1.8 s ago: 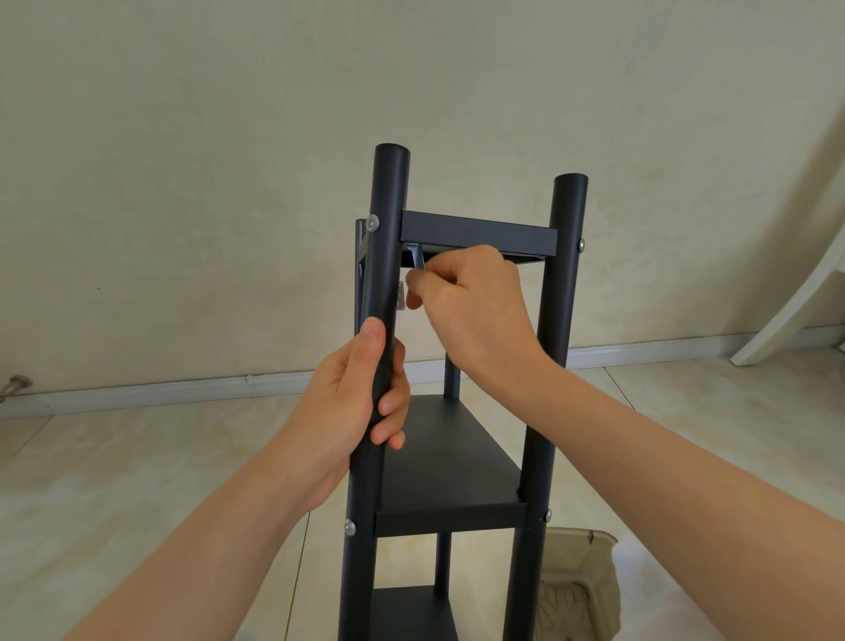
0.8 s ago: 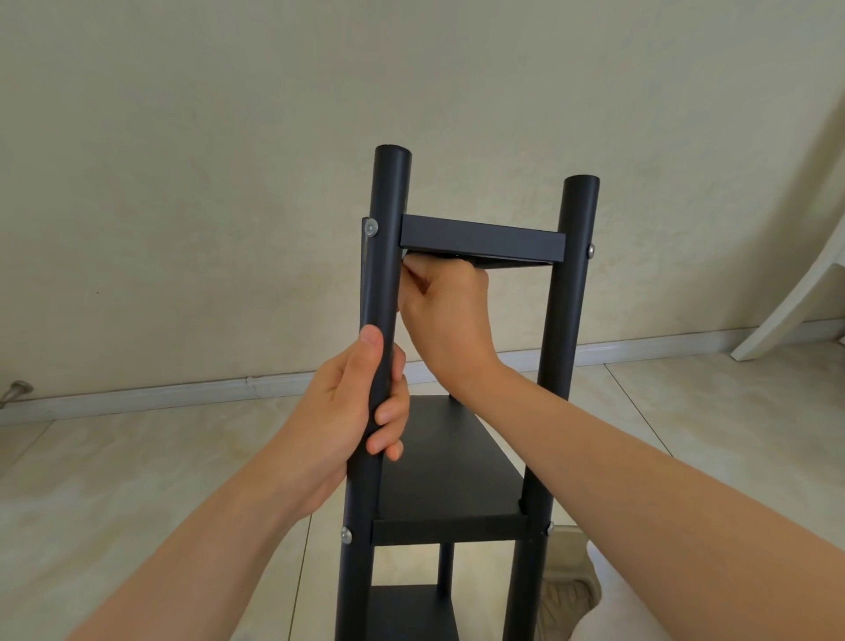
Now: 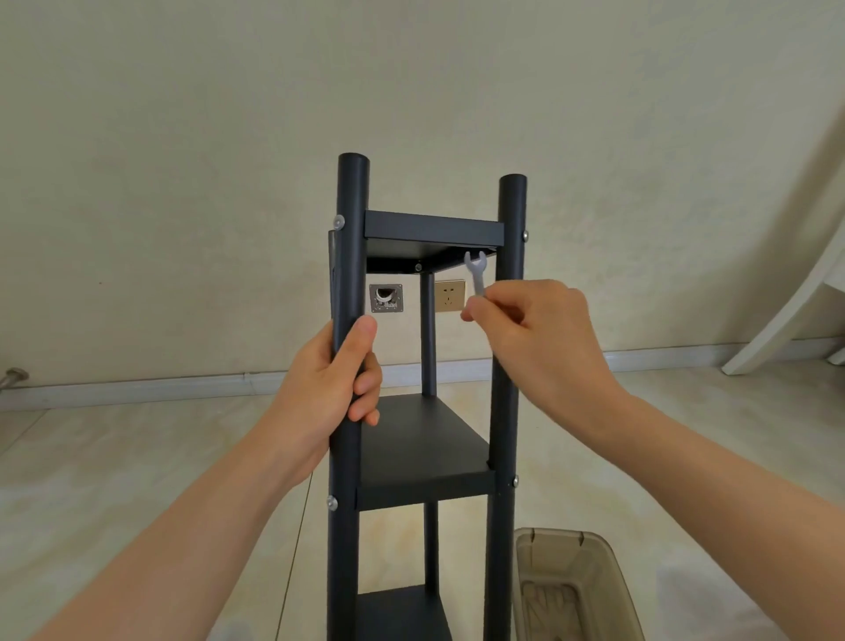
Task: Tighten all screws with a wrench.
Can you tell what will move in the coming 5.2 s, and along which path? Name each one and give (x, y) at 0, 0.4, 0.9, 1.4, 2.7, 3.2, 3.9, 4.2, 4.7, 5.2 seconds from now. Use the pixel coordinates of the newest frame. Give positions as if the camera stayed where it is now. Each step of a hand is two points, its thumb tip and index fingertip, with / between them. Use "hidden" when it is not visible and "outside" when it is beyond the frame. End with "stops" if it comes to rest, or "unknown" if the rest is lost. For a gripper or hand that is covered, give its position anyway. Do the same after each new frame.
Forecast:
black metal shelf rack: (420, 447) (405, 443) (403, 446) (420, 444) (468, 441) (445, 434) (445, 448) (431, 448) (422, 451) (421, 452)
small silver wrench: (477, 275) (510, 270) (500, 271) (499, 261) (458, 279) (468, 279) (412, 288) (408, 287) (384, 279) (380, 270)
left hand: (375, 317)/(370, 352) (364, 319)/(349, 352) (369, 329)/(355, 347) (362, 328)/(355, 346) (442, 353)/(468, 360) (423, 344)/(426, 388) (400, 343)/(403, 403) (374, 335)/(385, 393) (364, 336)/(372, 397) (365, 339)/(371, 398)
right hand: (474, 294)/(471, 328) (494, 285)/(478, 300) (487, 287)/(470, 306) (479, 284)/(463, 301) (450, 311)/(427, 323) (456, 304)/(437, 322) (398, 308)/(398, 341) (397, 306)/(386, 332) (377, 298)/(371, 328) (371, 278)/(386, 319)

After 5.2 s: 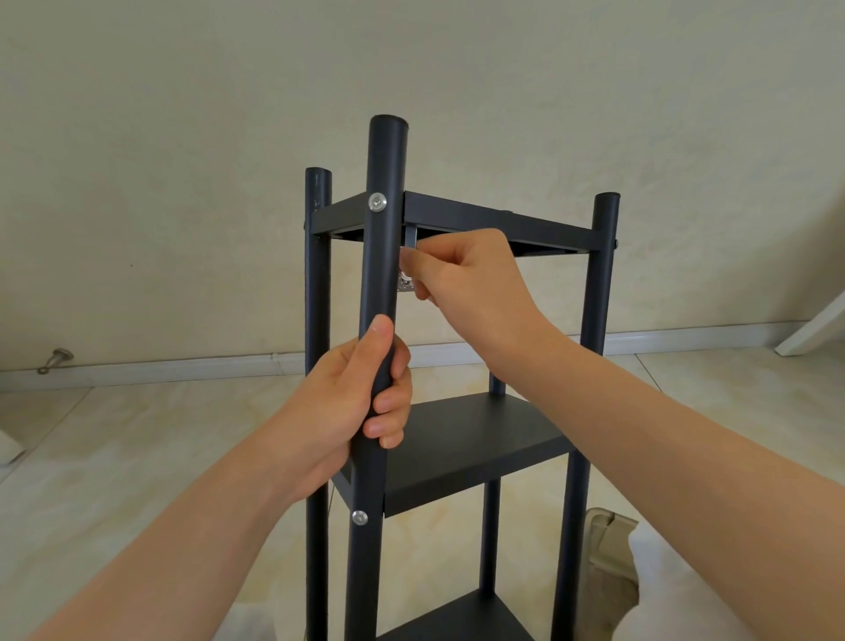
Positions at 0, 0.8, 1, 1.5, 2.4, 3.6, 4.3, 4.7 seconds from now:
small silver wrench: (411, 241) (394, 234) (396, 241) (401, 247) (401, 235) (414, 246) (411, 236) (416, 244)
left hand: (395, 318)/(402, 383) (376, 309)/(383, 375) (373, 308)/(380, 374) (368, 310)/(372, 377) (383, 317)/(384, 387) (386, 319)/(387, 387) (390, 322)/(392, 391) (390, 321)/(396, 389)
right hand: (400, 251)/(418, 296) (391, 240)/(400, 289) (390, 251)/(399, 297) (398, 262)/(389, 293) (391, 241)/(391, 282) (406, 254)/(396, 281) (409, 235)/(403, 264) (412, 253)/(403, 295)

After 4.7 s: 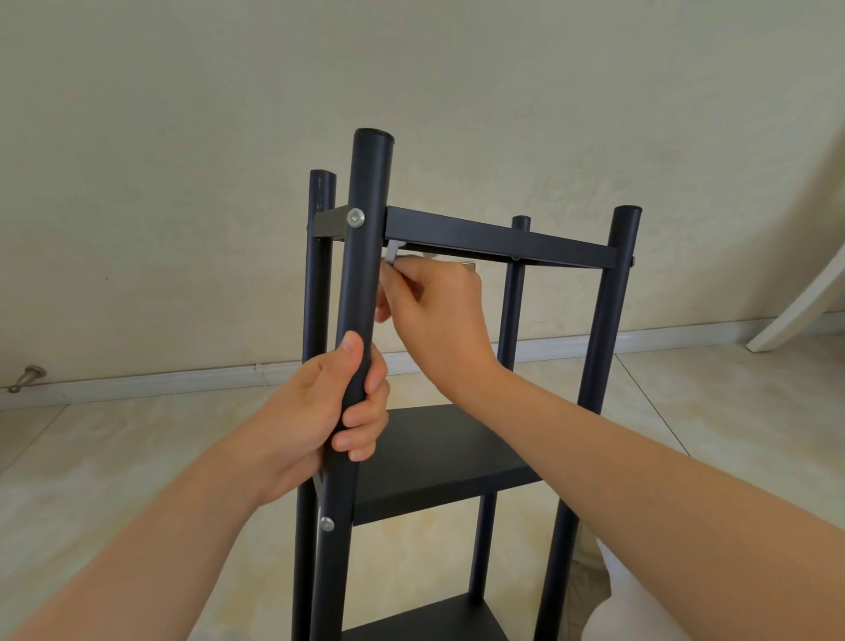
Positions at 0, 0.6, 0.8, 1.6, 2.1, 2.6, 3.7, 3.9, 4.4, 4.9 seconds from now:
black metal shelf rack: (429, 456) (436, 449) (439, 448) (421, 438) (390, 432) (376, 437) (359, 445) (347, 448) (336, 430) (329, 418)
small silver wrench: (391, 254) (499, 311) (534, 317) (557, 305) (513, 309) (484, 313) (437, 302) (441, 293) (416, 278) (409, 263)
left hand: (364, 330)/(373, 397) (370, 328)/(365, 388) (373, 324)/(363, 385) (358, 344)/(335, 370) (286, 330)/(280, 342) (256, 340)/(254, 347) (255, 380)/(194, 363) (283, 374)/(212, 357) (467, 366)/(467, 378) (460, 365)/(449, 388)
right hand: (387, 263)/(379, 304) (499, 327)/(496, 348) (535, 329)/(531, 348) (544, 320)/(535, 329) (506, 321)/(494, 338) (471, 327)/(465, 338) (425, 329)/(396, 322) (426, 323)/(397, 320) (401, 306)/(374, 304) (391, 292)/(365, 290)

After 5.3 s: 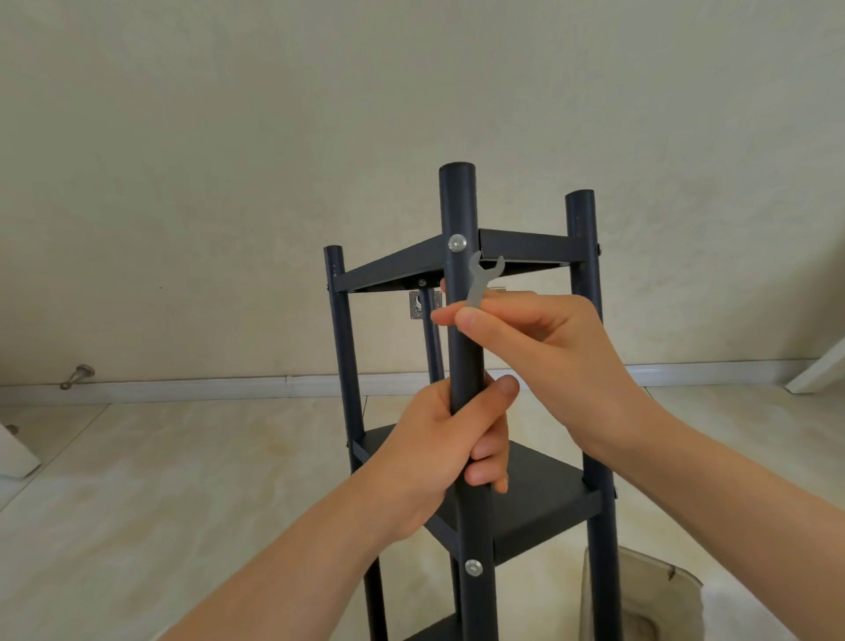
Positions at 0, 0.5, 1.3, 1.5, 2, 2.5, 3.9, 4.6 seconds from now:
small silver wrench: (479, 283) (512, 274) (487, 293) (480, 289) (474, 281) (478, 281) (465, 283) (461, 282)
left hand: (519, 379)/(489, 428) (517, 382)/(487, 435) (453, 338)/(461, 423) (455, 339)/(458, 421) (476, 375)/(462, 420) (479, 369)/(456, 420) (424, 332)/(451, 425) (420, 330)/(447, 422)
right hand: (460, 313)/(436, 314) (492, 306)/(473, 315) (484, 305)/(477, 343) (477, 301)/(462, 334) (467, 290)/(455, 325) (463, 292)/(448, 310) (455, 294)/(448, 333) (452, 293)/(452, 339)

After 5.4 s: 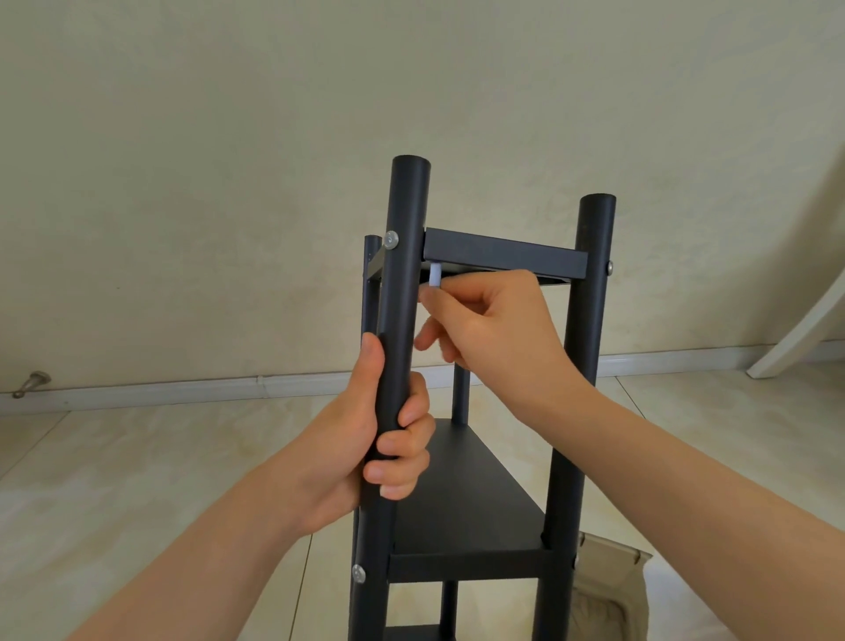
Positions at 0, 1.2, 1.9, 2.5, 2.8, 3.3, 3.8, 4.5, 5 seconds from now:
black metal shelf rack: (459, 500) (454, 500) (461, 506) (445, 511) (424, 496) (397, 482) (420, 478) (400, 452) (414, 444)
small silver wrench: (434, 276) (439, 281) (426, 277) (410, 274) (408, 300) (513, 324) (484, 315) (458, 302) (443, 303)
left hand: (376, 328)/(405, 422) (369, 326)/(400, 420) (381, 330)/(406, 427) (373, 338)/(389, 432) (403, 381)/(357, 418) (369, 371)/(320, 399) (395, 373)/(367, 389) (342, 413)/(339, 408) (350, 417)/(347, 407)
right hand: (425, 286)/(412, 321) (436, 298)/(430, 335) (418, 287)/(409, 330) (402, 280)/(408, 319) (405, 321)/(405, 351) (492, 344)/(479, 356) (467, 335)/(449, 345) (441, 318)/(425, 328) (419, 327)/(414, 349)

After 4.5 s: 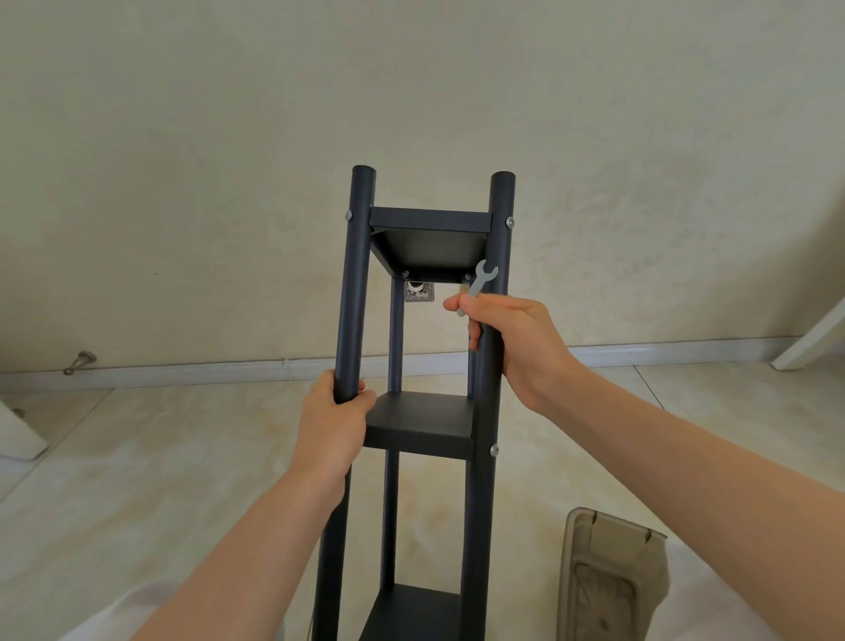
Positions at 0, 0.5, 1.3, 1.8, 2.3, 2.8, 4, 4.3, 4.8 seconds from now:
black metal shelf rack: (422, 420) (436, 413) (465, 430) (457, 428) (458, 450) (472, 460) (465, 462) stops
small silver wrench: (478, 283) (465, 281) (436, 290) (462, 272) (456, 301) (440, 282) (428, 267) (433, 268) (440, 270)
left hand: (369, 386)/(366, 381) (376, 390)/(373, 381) (428, 342)/(468, 353) (442, 324)/(450, 376) (411, 332)/(425, 402) (409, 334)/(428, 410) (400, 342)/(418, 418) stops
right hand: (462, 297)/(447, 306) (442, 304)/(438, 321) (431, 317)/(416, 336) (448, 301)/(431, 312) (453, 321)/(431, 338) (434, 298)/(421, 320) (412, 279)/(419, 322) (409, 273)/(423, 319) (429, 277)/(423, 311)

